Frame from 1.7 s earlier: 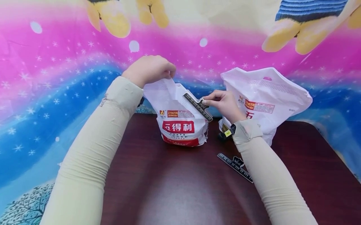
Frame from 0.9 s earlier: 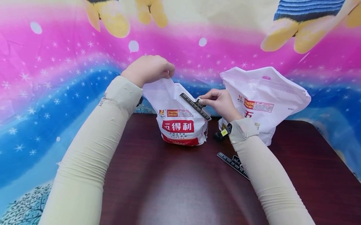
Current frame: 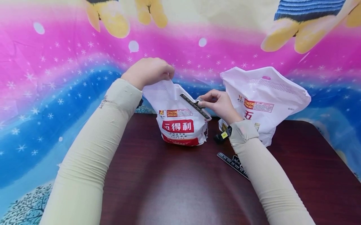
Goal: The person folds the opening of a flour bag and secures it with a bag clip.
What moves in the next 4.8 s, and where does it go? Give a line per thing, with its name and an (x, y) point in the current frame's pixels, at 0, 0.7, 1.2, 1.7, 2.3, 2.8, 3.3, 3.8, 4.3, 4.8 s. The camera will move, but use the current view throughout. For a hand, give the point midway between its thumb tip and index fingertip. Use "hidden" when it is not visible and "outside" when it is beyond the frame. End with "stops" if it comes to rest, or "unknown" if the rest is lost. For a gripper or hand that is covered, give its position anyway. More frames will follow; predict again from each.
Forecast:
left hand: (172, 78) (171, 80) (171, 80) (171, 80) (170, 81) (173, 82) (184, 83) (193, 86) (211, 86) (232, 81)
right hand: (201, 101) (201, 101) (201, 102) (200, 103) (204, 104) (211, 105) (227, 108) (246, 111) (270, 112) (292, 112)

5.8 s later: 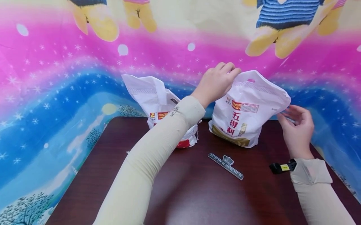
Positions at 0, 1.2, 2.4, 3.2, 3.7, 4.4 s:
left hand: (240, 75) (266, 77) (254, 80) (250, 81) stops
right hand: (287, 109) (280, 106) (279, 106) (287, 102) (277, 103) (272, 103)

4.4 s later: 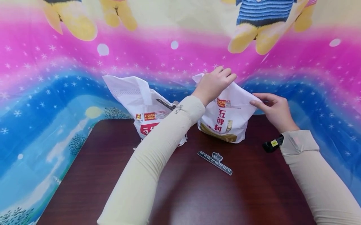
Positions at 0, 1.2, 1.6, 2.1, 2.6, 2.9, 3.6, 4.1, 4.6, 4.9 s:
left hand: (233, 79) (248, 91) (249, 96) (250, 96) (244, 93) (241, 90) (236, 86) (234, 78) stops

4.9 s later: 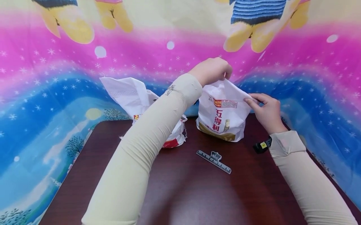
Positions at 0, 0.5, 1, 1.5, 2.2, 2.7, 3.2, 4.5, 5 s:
right hand: (248, 97) (248, 98) (250, 98) (252, 100) (244, 111) (233, 119) (221, 133) (212, 152) (212, 152)

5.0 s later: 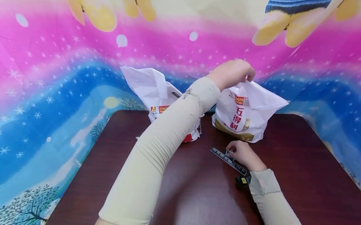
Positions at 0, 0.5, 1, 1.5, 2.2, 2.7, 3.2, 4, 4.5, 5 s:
piano-key bag clip: (228, 161) (228, 160) (228, 161) (227, 161) (226, 162) (227, 164) (228, 160) (230, 146) (232, 144) (232, 137)
right hand: (229, 153) (231, 155) (231, 155) (228, 152) (227, 157) (228, 159) (231, 157) (235, 147) (236, 145) (236, 139)

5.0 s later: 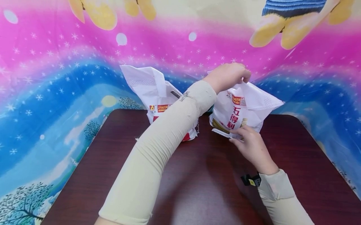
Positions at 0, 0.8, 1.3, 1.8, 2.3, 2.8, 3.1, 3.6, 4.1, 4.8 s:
piano-key bag clip: (229, 135) (234, 128) (239, 123) (250, 113) (258, 109) (262, 104) (263, 101) (265, 98) (265, 97) (263, 95)
right hand: (233, 137) (239, 130) (245, 125) (255, 116) (263, 108) (269, 102) (271, 100) (272, 97) (273, 94) (270, 93)

